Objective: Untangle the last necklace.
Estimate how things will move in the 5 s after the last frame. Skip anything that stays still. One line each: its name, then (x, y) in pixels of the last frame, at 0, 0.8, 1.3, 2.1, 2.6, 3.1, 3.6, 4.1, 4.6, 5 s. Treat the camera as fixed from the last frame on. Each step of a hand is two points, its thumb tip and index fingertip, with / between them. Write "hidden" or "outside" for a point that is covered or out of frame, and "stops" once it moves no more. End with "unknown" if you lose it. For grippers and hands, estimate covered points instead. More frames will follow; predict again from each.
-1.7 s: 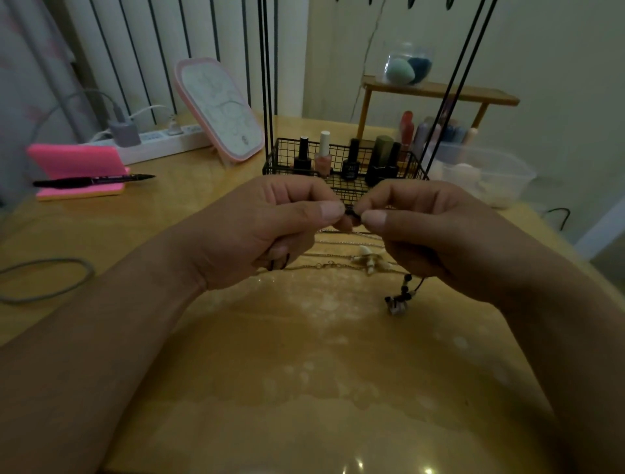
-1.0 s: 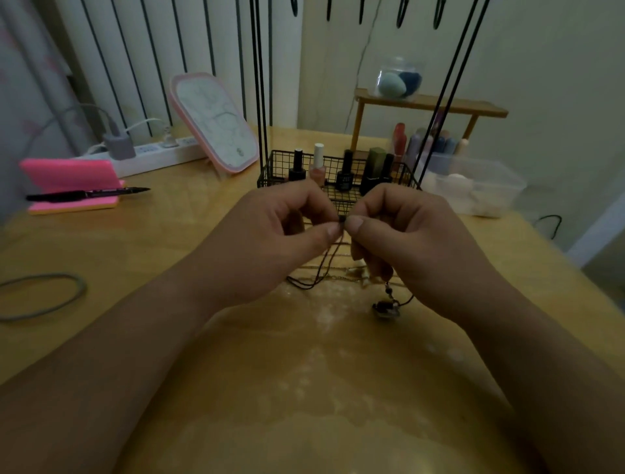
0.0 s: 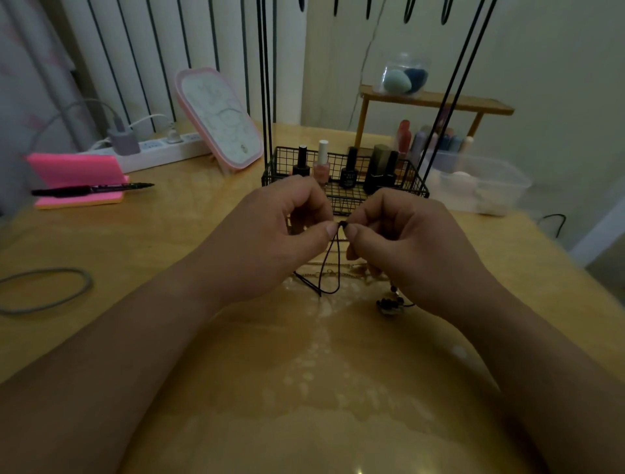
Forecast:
black cord necklace with beaded pendant: (340, 237) (340, 251) (335, 260) (331, 258) (329, 272) (331, 260) (337, 247) (333, 259) (335, 259) (339, 254)
left hand: (333, 229)/(330, 227) (333, 229)/(333, 237) (331, 248)/(328, 251) (332, 244)/(325, 249) (329, 248)/(326, 252) (331, 239)/(328, 254) (331, 228)/(328, 239) (325, 240)/(325, 247) (327, 228)/(325, 239) (324, 224)/(325, 233)
right hand: (347, 233)/(349, 233) (343, 237)/(344, 236) (337, 248)/(339, 248) (333, 248)/(330, 246) (330, 250)/(340, 252) (334, 238)/(338, 239) (341, 229)/(337, 229) (334, 242)/(329, 237) (333, 232)/(336, 234) (339, 231)/(339, 232)

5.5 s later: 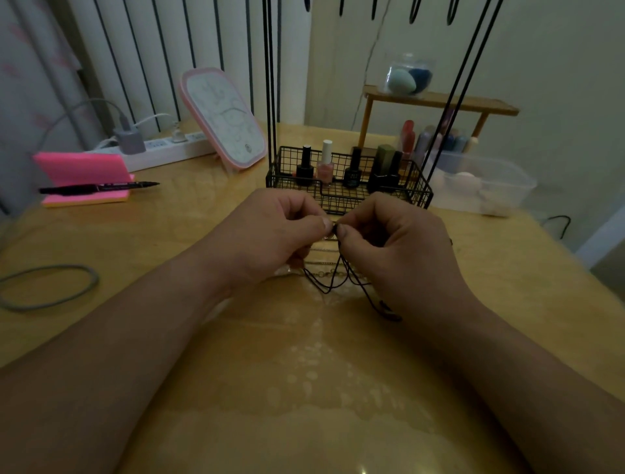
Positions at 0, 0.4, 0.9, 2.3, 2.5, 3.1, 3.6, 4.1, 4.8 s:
black cord necklace with beaded pendant: (341, 256) (337, 275) (334, 246) (330, 237) (343, 228) (344, 237) (351, 246) (337, 276) (342, 220)
left hand: (326, 226)/(325, 236) (331, 243)/(329, 246) (325, 226)/(321, 234) (326, 225)/(320, 234) (324, 228)/(320, 235) (324, 233)/(323, 237) (319, 228)/(318, 234) (344, 214)/(358, 241) (282, 154)/(321, 165)
right hand: (341, 232)/(342, 231) (337, 245)/(339, 243) (342, 232)/(338, 219) (338, 224)/(336, 233) (353, 211)/(346, 224) (364, 203)/(361, 226) (396, 173)/(368, 205) (389, 166)/(353, 186) (374, 251)/(348, 262)

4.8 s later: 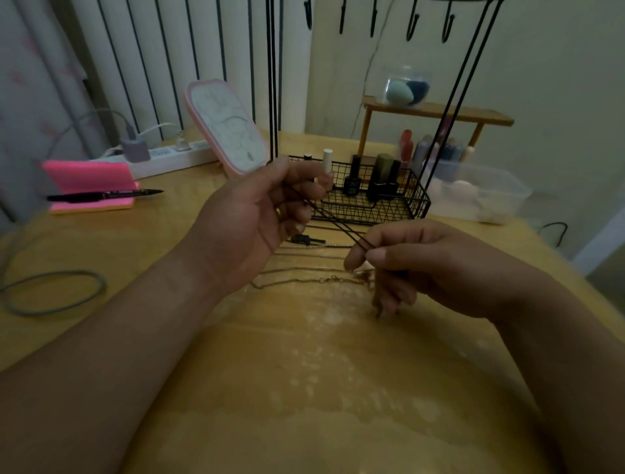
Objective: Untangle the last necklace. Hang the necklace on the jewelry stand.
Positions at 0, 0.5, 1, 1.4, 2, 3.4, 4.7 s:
black cord necklace with beaded pendant: (342, 227) (355, 213) (346, 218) (354, 232) (355, 235) (332, 220) (307, 74)
left hand: (284, 164)/(322, 174) (305, 170)/(329, 198) (271, 151)/(283, 189) (310, 184)/(338, 204) (256, 157)/(287, 161) (323, 52)/(318, 79) outside
right hand: (373, 257)/(348, 268) (396, 221)/(373, 248) (408, 230)/(356, 244) (383, 247)/(350, 249) (398, 234)/(388, 256) (392, 62)/(362, 101) outside

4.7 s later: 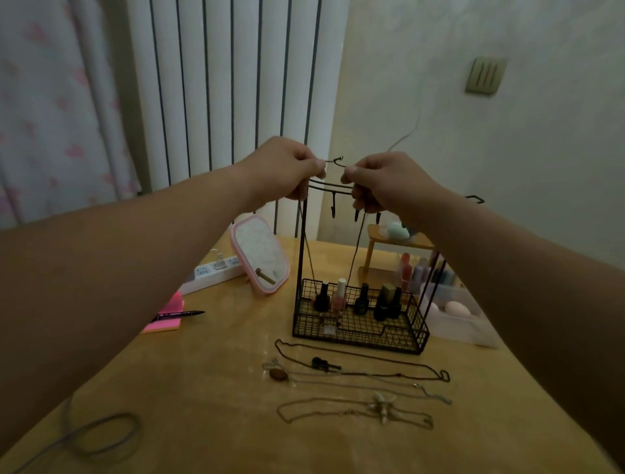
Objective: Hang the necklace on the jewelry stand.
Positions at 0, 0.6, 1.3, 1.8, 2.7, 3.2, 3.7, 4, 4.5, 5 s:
black cord necklace with beaded pendant: (332, 252) (328, 281) (322, 277) (317, 275) (335, 254) (332, 257) (336, 252) (336, 264) (329, 251) (332, 260)
left hand: (322, 160)/(324, 173) (321, 204)/(321, 217) (337, 246)/(341, 255) (326, 240)/(336, 248) (323, 293)/(323, 296) (332, 261)/(327, 249) (321, 229)/(330, 235) (317, 210)/(324, 217) (330, 255)/(336, 264) (325, 272)/(327, 285)
right hand: (350, 167)/(344, 180) (343, 208)/(351, 221) (299, 282)/(295, 301) (303, 288)/(295, 296) (329, 256)/(325, 263) (319, 288)/(317, 294) (319, 277)/(321, 267) (343, 229)/(334, 238) (323, 278)/(317, 283) (329, 291)/(324, 288)

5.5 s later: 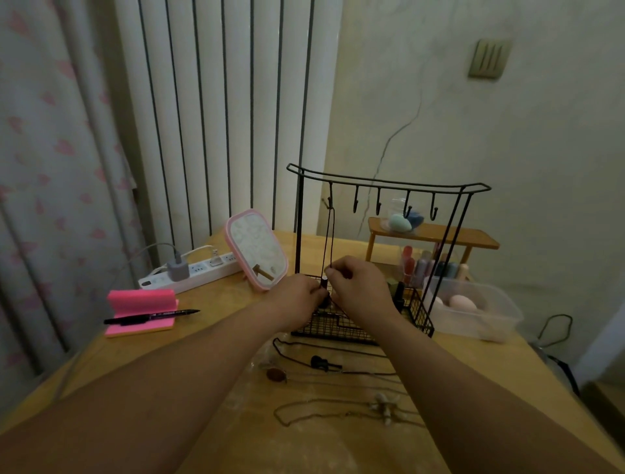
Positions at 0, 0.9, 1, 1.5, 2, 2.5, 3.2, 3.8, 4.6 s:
black cord necklace with beaded pendant: (328, 249) (330, 254) (331, 252) (328, 249) (324, 246) (327, 264) stops
gold chain necklace with pale pendant: (353, 410) (353, 410) (353, 410) (353, 410) (353, 410) (353, 410) (361, 411) (368, 412) (377, 348)
left hand: (324, 287)/(318, 306) (325, 270)/(328, 283) (328, 267)/(333, 277) (327, 271)/(336, 268) (321, 271)/(325, 278) (310, 318)/(304, 326) (311, 390)/(306, 385) (334, 345)/(338, 346) (367, 244)/(363, 256)
right hand: (330, 267)/(326, 269) (324, 299)/(318, 302) (316, 297)/(315, 310) (308, 299)/(302, 304) (312, 305)/(314, 293) (344, 329)/(343, 333) (314, 393)/(310, 387) (343, 339)/(343, 355) (376, 255)/(365, 273)

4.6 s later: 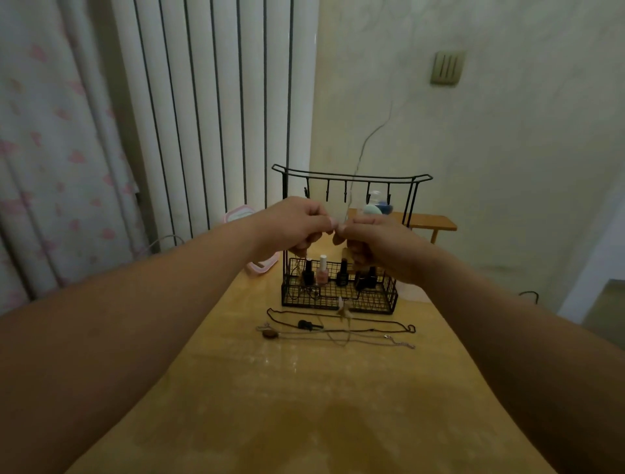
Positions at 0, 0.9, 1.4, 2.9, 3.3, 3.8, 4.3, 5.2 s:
gold chain necklace with pale pendant: (339, 293) (341, 278) (340, 240) (328, 205) (331, 207) (330, 223) (328, 232) (330, 246)
left hand: (333, 222)/(330, 231) (320, 204)/(319, 210) (335, 164)/(333, 170) (332, 138)/(330, 144) (329, 145)/(327, 150) (330, 167)/(325, 171) (330, 181)/(326, 184) (332, 212)/(332, 213)
right hand: (338, 229)/(332, 243) (355, 207)/(345, 222) (359, 189)/(348, 198) (323, 214)/(316, 218) (329, 215)/(321, 220) (330, 233)/(323, 236) (325, 246)/(319, 249) (323, 282)/(321, 281)

